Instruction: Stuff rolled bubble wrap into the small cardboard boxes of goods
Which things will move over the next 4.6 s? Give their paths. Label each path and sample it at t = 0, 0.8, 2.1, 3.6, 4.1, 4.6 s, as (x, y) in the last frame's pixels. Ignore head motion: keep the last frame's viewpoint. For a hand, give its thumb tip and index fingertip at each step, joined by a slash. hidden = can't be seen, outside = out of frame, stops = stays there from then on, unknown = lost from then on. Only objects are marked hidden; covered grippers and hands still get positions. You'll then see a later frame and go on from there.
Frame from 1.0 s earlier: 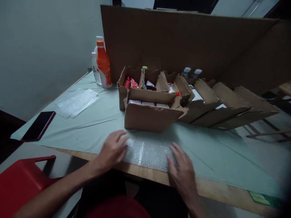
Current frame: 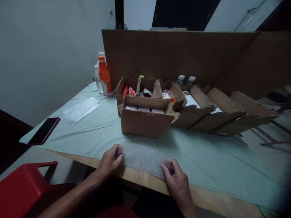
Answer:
bubble wrap sheet: (143, 160) (148, 107) (146, 109) (172, 133) (87, 117) (93, 114)
small cardboard box of white cartons: (146, 118) (146, 118) (146, 118) (177, 139) (93, 124) (97, 121)
left hand: (121, 154)/(123, 150) (126, 103)/(127, 108) (132, 105)/(135, 109) (151, 145)/(130, 112) (86, 136)/(62, 125) (96, 139)/(68, 126)
right hand: (162, 163)/(163, 163) (168, 109)/(165, 112) (162, 107)/(159, 111) (184, 147)/(192, 138) (109, 123)/(114, 106) (119, 129)/(117, 119)

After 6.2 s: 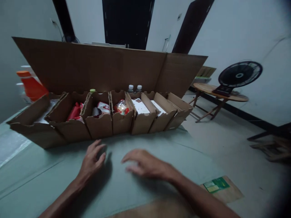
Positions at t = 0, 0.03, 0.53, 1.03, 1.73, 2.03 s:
bubble wrap sheet: hidden hidden hidden hidden (139, 150) (126, 160)
left hand: (104, 152)/(105, 146) (110, 151)/(112, 146) (126, 150)/(129, 148) (126, 150)/(129, 149) (135, 166)/(129, 139) (121, 157)/(121, 147)
right hand: (127, 167)/(122, 163) (139, 151)/(134, 149) (172, 108)/(174, 108) (171, 103)/(173, 100) (148, 141)/(146, 137) (127, 156)/(131, 146)

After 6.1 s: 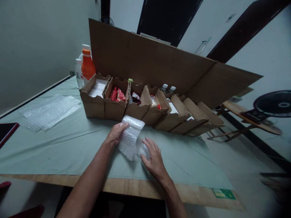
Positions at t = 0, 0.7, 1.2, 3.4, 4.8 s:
bubble wrap sheet: (132, 139) (146, 160) (147, 161) (139, 151) (139, 151)
left hand: (131, 124)/(130, 127) (147, 150)/(141, 151) (144, 150)/(143, 151) (156, 172)/(155, 164) (120, 141)/(119, 140)
right hand: (143, 154)/(142, 142) (157, 157)/(157, 149) (162, 151)/(163, 144) unknown

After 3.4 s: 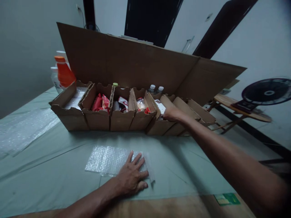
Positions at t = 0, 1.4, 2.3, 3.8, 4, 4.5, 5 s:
bubble wrap sheet: hidden (96, 155) (130, 173) outside (126, 168) (132, 153) (132, 159)
left hand: (148, 187)/(147, 176) (100, 158)/(100, 155) (136, 189)/(132, 173) unknown

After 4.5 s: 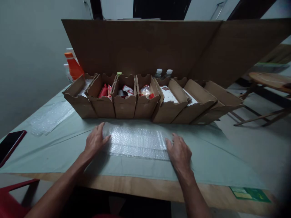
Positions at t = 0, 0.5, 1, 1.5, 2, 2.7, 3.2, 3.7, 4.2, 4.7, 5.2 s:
bubble wrap sheet: (135, 137) (136, 143) (123, 136) (123, 136) (123, 136) (123, 136) (123, 136) hidden hidden hidden hidden
bubble wrap sheet: hidden hidden (144, 90) (154, 84) (138, 138) (116, 160) (101, 161) (128, 143) (134, 145) (136, 146) (131, 145)
left hand: (108, 134)/(106, 127) (133, 149)/(134, 137) (136, 155)/(134, 137) (135, 155)/(134, 137) (123, 146)/(128, 136) (99, 164)/(107, 151) (91, 157)/(95, 149) (108, 141)/(104, 129) (109, 143)/(104, 131) (116, 148)/(117, 145) (92, 146)/(92, 135)
right hand: (168, 138)/(170, 134) (146, 150)/(144, 139) (144, 88)/(144, 87) (157, 79)/(155, 80) (147, 147)/(137, 140) (123, 153)/(124, 149) (105, 159)/(102, 160) unknown

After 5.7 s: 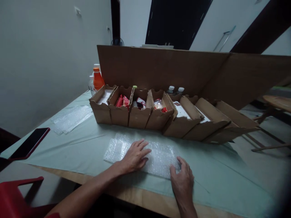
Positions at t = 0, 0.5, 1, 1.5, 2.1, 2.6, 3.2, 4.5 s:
bubble wrap sheet: hidden (133, 103) (136, 101) (157, 124) (149, 153) (145, 171) (146, 154) (148, 143)
left hand: (145, 161)/(151, 153) (152, 166)/(154, 153) (153, 167)/(154, 153) (141, 146)/(150, 142) (144, 164)/(143, 162) (134, 175)/(131, 178) (129, 143)/(131, 132) (149, 159)/(147, 145)
right hand: (172, 165)/(175, 158) (153, 100)/(150, 100) (137, 97)/(137, 97) (164, 133)/(160, 133) (157, 163)/(160, 147) (161, 152)/(159, 147) (164, 150)/(164, 143) (122, 107)/(121, 108)

